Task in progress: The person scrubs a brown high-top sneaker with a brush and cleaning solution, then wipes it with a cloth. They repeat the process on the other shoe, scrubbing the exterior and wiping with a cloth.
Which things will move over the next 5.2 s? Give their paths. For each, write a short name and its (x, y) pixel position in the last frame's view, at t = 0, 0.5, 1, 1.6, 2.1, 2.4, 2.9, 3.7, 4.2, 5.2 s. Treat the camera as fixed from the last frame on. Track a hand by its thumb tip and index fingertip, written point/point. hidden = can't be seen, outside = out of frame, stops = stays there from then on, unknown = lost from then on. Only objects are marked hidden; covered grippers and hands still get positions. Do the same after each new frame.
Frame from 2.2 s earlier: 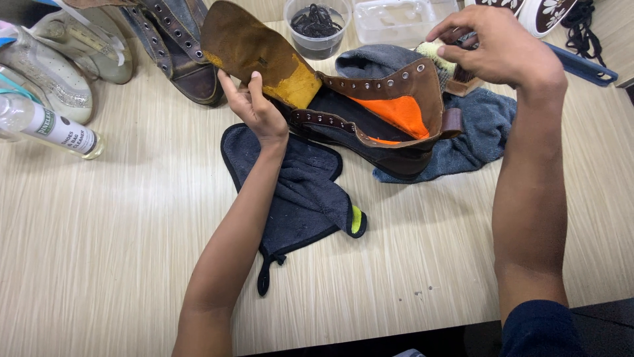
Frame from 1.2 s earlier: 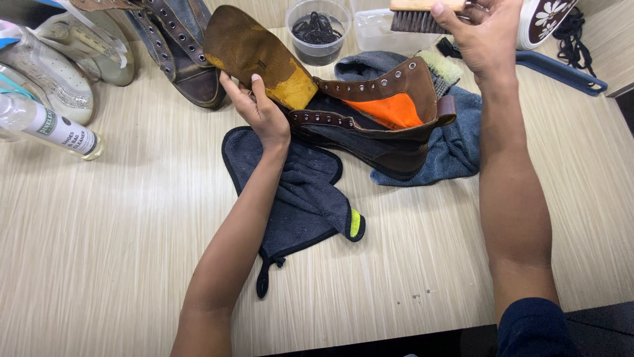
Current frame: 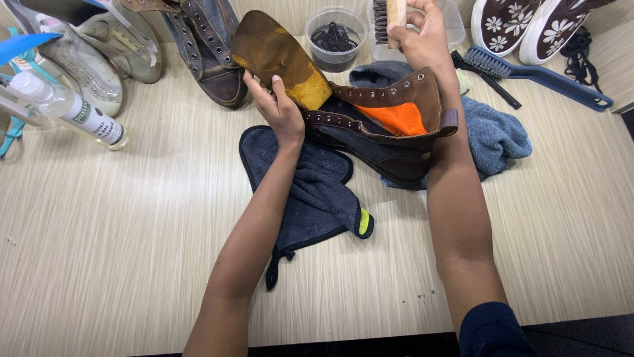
wooden brush with dark bristles: (390, 20) outside (389, 10) (394, 25) (400, 11) (400, 14) (399, 14) (403, 3) (387, 18) (400, 17)
left hand: (272, 77)/(248, 66) (271, 79)/(247, 65) (274, 86)/(242, 73) (276, 90)/(238, 78) (277, 89)/(238, 76) (277, 87)/(241, 76) (275, 85)/(242, 76) (275, 85)/(242, 76) (275, 91)/(234, 75) (277, 86)/(237, 69)
right hand: (392, 26)/(404, 0) (393, 3)/outside (378, 34)/(393, 6) (394, 45)/(399, 16) (398, 33)/(403, 6) (396, 33)/outside (392, 33)/(409, 0) (387, 21)/outside (385, 26)/(385, 7) (394, 31)/(399, 12)

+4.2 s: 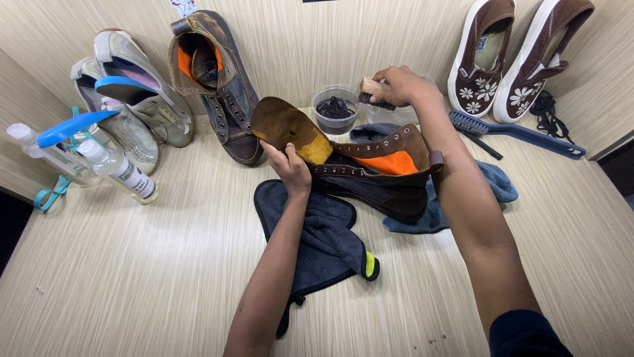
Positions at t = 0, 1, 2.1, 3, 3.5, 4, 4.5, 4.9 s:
brown high-top sneaker with orange lining: (363, 168) (363, 168) (363, 166) (364, 181) stops
wooden brush with dark bristles: (375, 92) (386, 91) (353, 84) (315, 134) (303, 133) (306, 130) (309, 131) (307, 99)
left hand: (287, 149)/(253, 138) (289, 145)/(256, 133) (290, 129)/(264, 117) (293, 128)/(308, 124) (288, 124)/(310, 122) (283, 120)/(307, 114) (290, 117)/(312, 112) (303, 122)/(316, 115)
right hand: (375, 97)/(374, 84) (383, 101)/(386, 87) (354, 79)/(353, 77) (338, 149)/(301, 120) (326, 155)/(282, 114) (326, 152)/(280, 104) (316, 155)/(284, 95) (305, 144)/(284, 100)

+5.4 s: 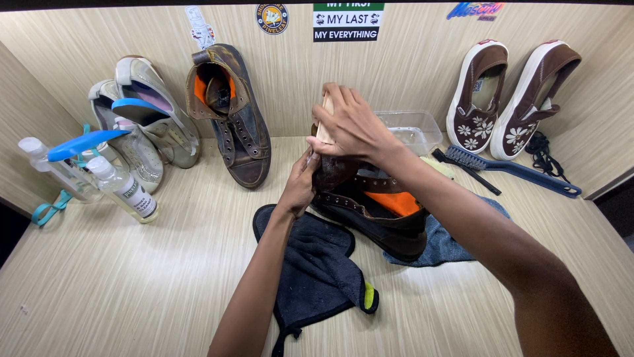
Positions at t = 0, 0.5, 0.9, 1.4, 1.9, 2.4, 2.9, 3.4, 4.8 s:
brown high-top sneaker with orange lining: (369, 205) (371, 209) (370, 205) (368, 204) (372, 208) (382, 226) (379, 222) (381, 222) (377, 216)
wooden brush with dark bristles: (324, 124) (324, 141) (329, 136) (336, 122) (335, 138) (344, 162) (348, 168) (355, 169) (353, 165)
left hand: (319, 155)/(326, 143) (323, 155)/(332, 146) (329, 171)/(320, 143) (322, 152)/(328, 140) (330, 163)/(340, 155) (331, 170)/(335, 163) (328, 175)/(337, 173) (340, 181)/(339, 170) (333, 187)/(330, 165)
right hand: (312, 154)/(317, 125) (316, 159)/(322, 134) (318, 166)/(320, 138) (322, 154)/(326, 132) (322, 160)/(332, 141) (323, 179)/(344, 160) (336, 190)/(344, 171) (340, 189)/(353, 168) (342, 207)/(344, 174)

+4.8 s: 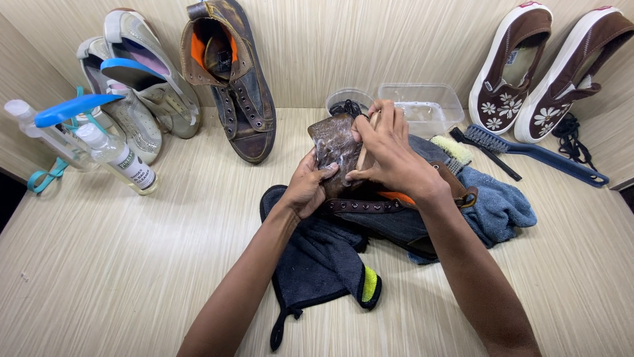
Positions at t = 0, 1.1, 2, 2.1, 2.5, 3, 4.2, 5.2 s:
brown high-top sneaker with orange lining: (386, 200) (383, 201) (397, 206) (399, 207) (397, 205) (400, 203) (390, 205) (403, 196)
wooden brush with dark bristles: (365, 144) (360, 159) (360, 169) (356, 152) (365, 165) (365, 162) (350, 167) (332, 171)
left hand: (340, 166)/(338, 143) (328, 157)/(324, 140) (342, 155)/(340, 139) (355, 164)/(356, 143) (351, 157)/(357, 157) (353, 159)/(357, 169) (300, 136)/(316, 121) (294, 133)/(332, 132)
right hand: (349, 190)/(353, 154) (332, 198)/(353, 158) (356, 218)/(370, 154) (352, 195)/(368, 143) (360, 204)/(375, 150) (360, 201)/(377, 155) (345, 209)/(361, 165) (315, 186)/(331, 159)

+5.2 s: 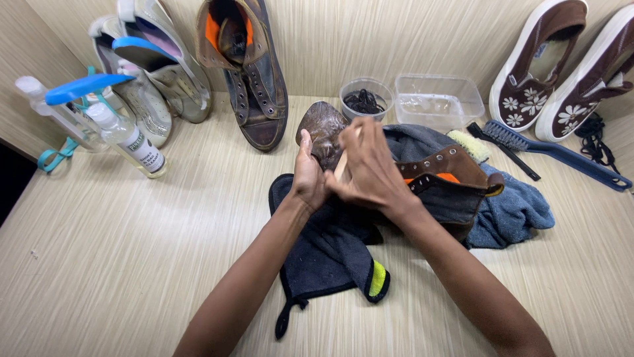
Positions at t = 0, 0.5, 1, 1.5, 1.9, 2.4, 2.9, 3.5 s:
wooden brush with dark bristles: (344, 161) (343, 168) (367, 137) (352, 155) (372, 126) (365, 142) (363, 153) (366, 151)
left hand: (305, 120)/(345, 120) (329, 119)/(367, 133) (358, 106)/(376, 107) (351, 116)/(380, 139) (354, 125)/(382, 138) (357, 117)/(383, 137) (356, 127)/(375, 139) (349, 126)/(368, 140)
right hand: (326, 176)/(343, 148) (329, 173)/(341, 146) (353, 141)/(376, 115) (342, 166)/(359, 133) (355, 145)/(371, 112) (353, 152)/(365, 122) (348, 167)/(352, 130) (350, 162)/(362, 132)

